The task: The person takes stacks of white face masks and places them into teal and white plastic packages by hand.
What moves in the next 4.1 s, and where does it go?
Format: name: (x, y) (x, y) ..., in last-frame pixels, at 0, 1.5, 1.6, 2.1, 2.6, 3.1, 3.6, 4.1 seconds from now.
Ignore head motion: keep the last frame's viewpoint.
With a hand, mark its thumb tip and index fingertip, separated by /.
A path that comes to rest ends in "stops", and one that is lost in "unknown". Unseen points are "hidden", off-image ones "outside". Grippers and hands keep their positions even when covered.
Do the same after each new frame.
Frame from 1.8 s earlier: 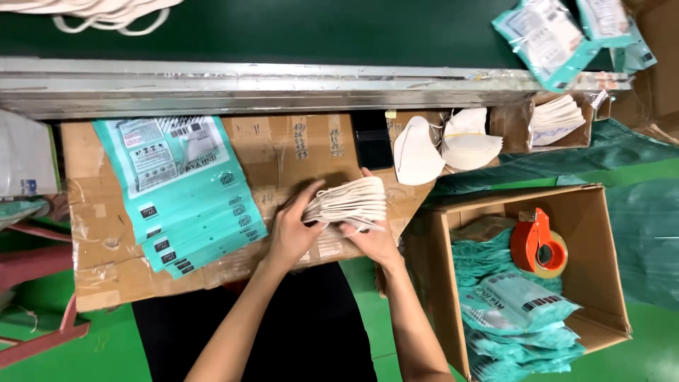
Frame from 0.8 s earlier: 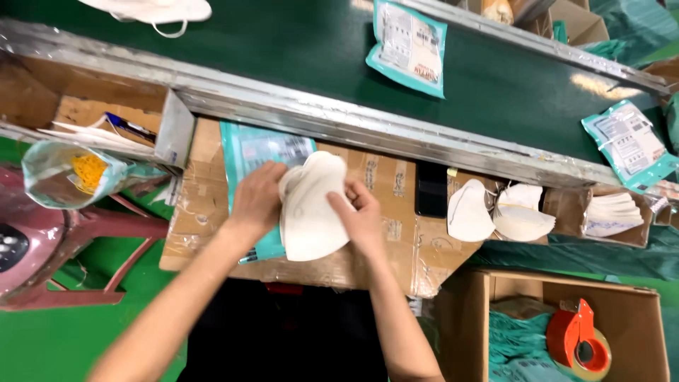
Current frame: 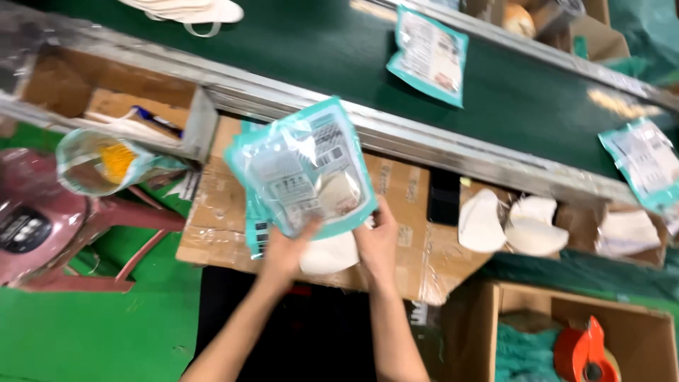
teal and white plastic package: (302, 170) (350, 248) (381, 217) (387, 218) (600, 138) stops
stack of white face masks: hidden outside outside outside outside outside (367, 100) (419, 225)
left hand: (316, 222)/(304, 200) (284, 291)/(274, 291) (285, 300)/(276, 292) (317, 249)/(300, 216) (300, 169)/(288, 127) (294, 88)/(262, 5) (373, 121)/(387, 103) (406, 259)/(398, 186)

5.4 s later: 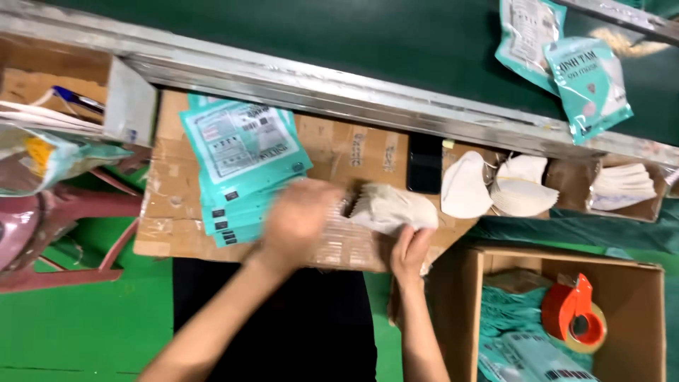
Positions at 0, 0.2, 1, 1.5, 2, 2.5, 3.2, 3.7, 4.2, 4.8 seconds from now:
stack of white face masks: (393, 209) (394, 191) (308, 197) (312, 174) (328, 159) hidden hidden hidden hidden hidden
teal and white plastic package: (246, 143) (241, 146) (267, 152) (251, 131) (325, 158) (326, 215) (324, 243) (483, 122) (464, 74) (464, 74)
pile of empty teal packages: (242, 178) (242, 178) (242, 178) (242, 178) (242, 178) (242, 178) (242, 178) (242, 178) (250, 161) (247, 165)
left hand: (328, 208)/(330, 183) (264, 178)/(262, 168) (282, 204)/(285, 186) (290, 190)/(284, 175) (338, 273)/(339, 257) (286, 216)/(290, 198) (286, 230)/(292, 219) (315, 173)/(293, 107) (181, 147)/(168, 128) (201, 150)/(184, 129)
right hand: (411, 224)/(421, 208) (407, 200)/(414, 193) (314, 181)/(323, 166) (330, 189)/(331, 172) (362, 203)/(359, 196) (377, 207)/(396, 188) (357, 221)/(363, 219) (473, 136)/(491, 137) (321, 141)/(320, 120) (278, 144)/(293, 121)

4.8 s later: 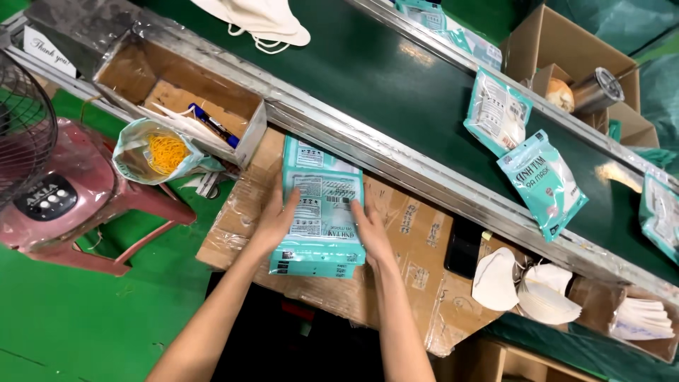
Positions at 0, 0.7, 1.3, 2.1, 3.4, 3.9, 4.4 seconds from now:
pile of empty teal packages: (321, 212) (316, 216) (320, 207) (321, 207) (345, 204) stops
stack of white face masks: (255, 16) (255, 16) (255, 16) (255, 16) (255, 16) (418, 131) (447, 259)
teal and white plastic package: (324, 212) (322, 215) (325, 204) (330, 198) (316, 208) stops
left hand: (295, 190)/(280, 171) (284, 189)/(273, 172) (277, 200)/(271, 182) (246, 197)/(260, 186) (350, 119)/(328, 45) (440, 154)/(461, 141) (447, 286)/(445, 214)
right hand: (355, 201)/(365, 187) (358, 202)/(363, 187) (372, 209)/(361, 196) (407, 212)/(376, 197) (409, 226)/(382, 206) (453, 248)/(482, 226) (454, 272)/(491, 243)

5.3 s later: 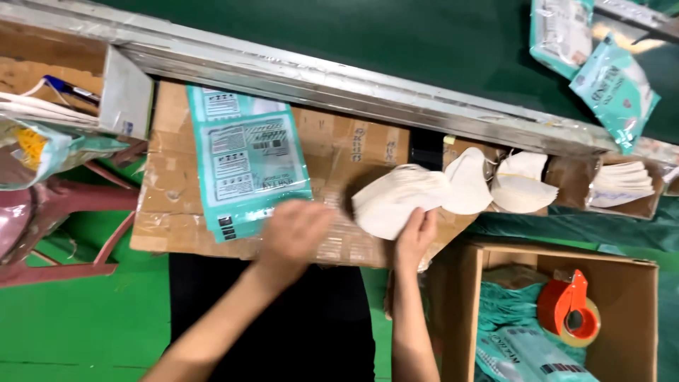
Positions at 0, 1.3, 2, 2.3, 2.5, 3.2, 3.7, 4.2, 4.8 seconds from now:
stack of white face masks: (398, 199) (318, 211) (295, 167) hidden hidden hidden hidden hidden hidden
teal and white plastic package: (253, 164) (293, 144) (282, 168) (262, 230) (284, 230) (278, 239) (379, 188) (515, 68) (515, 68)
stack of white face masks: hidden outside outside outside outside outside outside outside (379, 205)
left hand: (317, 225)/(331, 207) (263, 215)/(246, 198) (310, 239)/(310, 221) (268, 250)/(270, 215) (251, 239)/(263, 216) (229, 228)/(232, 216) (316, 179)/(302, 132) (281, 9)/outside (368, 238)/(348, 161)
right hand: (416, 208)/(418, 192) (328, 195)/(332, 184) (322, 215)/(322, 203) (312, 256)/(321, 237) (305, 260)/(314, 247) (336, 237)/(339, 237) (418, 186)/(425, 187) (395, 172)/(412, 145) (367, 223)/(406, 177)

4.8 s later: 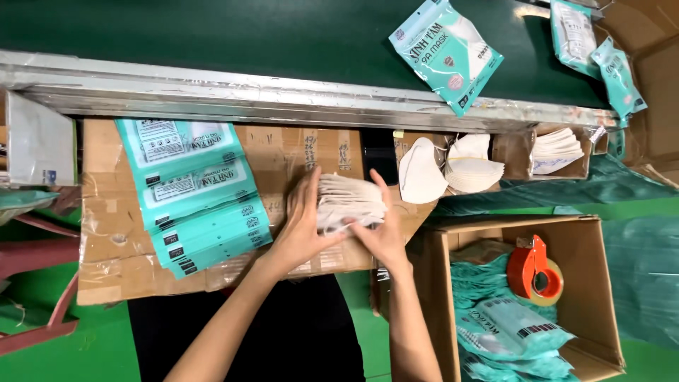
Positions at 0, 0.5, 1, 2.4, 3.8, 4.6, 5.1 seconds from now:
stack of white face masks: (350, 203) (346, 211) (353, 188) (275, 210) hidden hidden hidden
teal and white plastic package: (178, 143) (178, 143) (176, 162) (209, 162) (319, 251) (434, 72) (418, 49)
stack of white face masks: hidden hidden outside outside outside (168, 10) (307, 138)
left hand: (349, 237)/(315, 167) (332, 221)/(325, 179) (203, 169)/(202, 169) (260, 219)/(254, 206) (273, 239)/(269, 224) (242, 68)/outside (328, 175)/(337, 154)
right hand: (345, 223)/(373, 173) (341, 232)/(368, 186) (375, 184)/(369, 169) (299, 207)/(303, 186) (364, 213)/(365, 209) (463, 112)/(479, 112) (370, 190)/(395, 144)

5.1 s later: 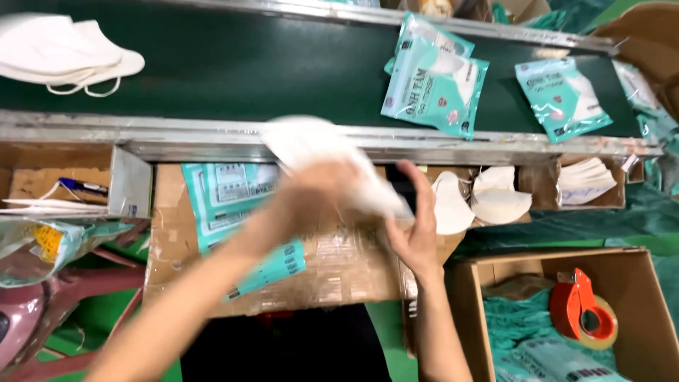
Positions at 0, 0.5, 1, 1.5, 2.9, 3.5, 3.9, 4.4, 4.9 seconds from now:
stack of white face masks: (331, 164) (369, 228) (370, 229) (330, 214) (306, 206) hidden hidden hidden hidden
teal and white plastic package: (239, 186) (239, 186) (239, 186) (236, 183) (265, 184) (325, 248) (343, 275) (350, 231) (439, 102)
stack of white face masks: hidden hidden hidden (92, 68) (92, 68) (92, 68) (92, 68) (92, 68) (236, 83)
left hand: (349, 197)/(357, 178) (363, 265)/(342, 193) (350, 241)/(342, 204) (253, 200)/(253, 200) (289, 240)/(285, 227) (307, 259)/(307, 244) (290, 254)/(289, 249) (322, 227)/(323, 211) (250, 92)/(253, 82)
right hand: (387, 210)/(408, 169) (372, 246)/(393, 202) (378, 245)/(381, 220) (352, 207)/(346, 191) (320, 247)/(315, 241) (363, 244)/(375, 223) (387, 229)/(386, 231) (358, 220)/(365, 216) (367, 184)/(371, 159)

